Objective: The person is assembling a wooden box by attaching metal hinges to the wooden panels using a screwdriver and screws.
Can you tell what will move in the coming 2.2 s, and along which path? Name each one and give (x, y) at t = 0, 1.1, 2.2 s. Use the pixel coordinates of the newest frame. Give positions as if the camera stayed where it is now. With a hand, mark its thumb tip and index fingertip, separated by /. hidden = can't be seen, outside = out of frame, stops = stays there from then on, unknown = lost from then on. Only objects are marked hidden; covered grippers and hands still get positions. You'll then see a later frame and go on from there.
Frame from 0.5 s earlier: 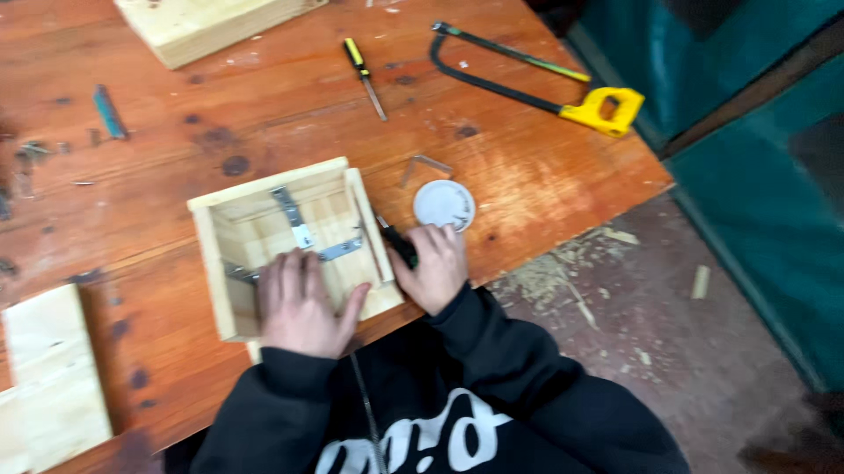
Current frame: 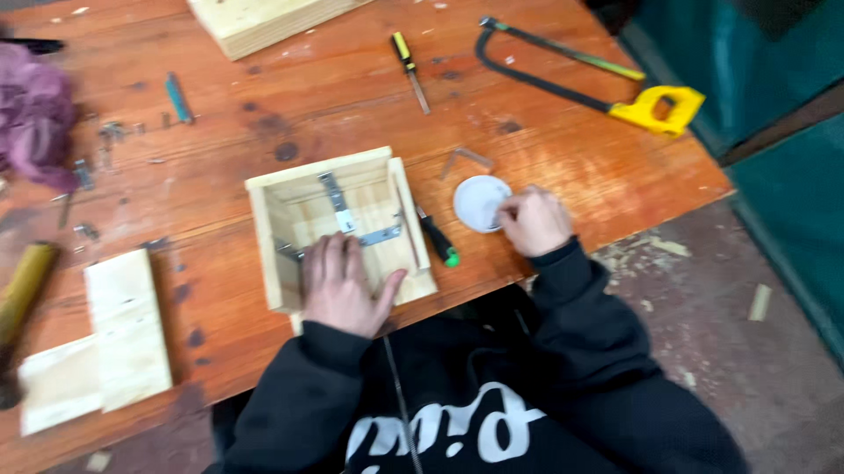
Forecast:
small metal screw: (500, 213) (339, 202) hidden
right hand: (504, 214)/(503, 212) (344, 202)/(351, 201) (349, 204)/(351, 208)

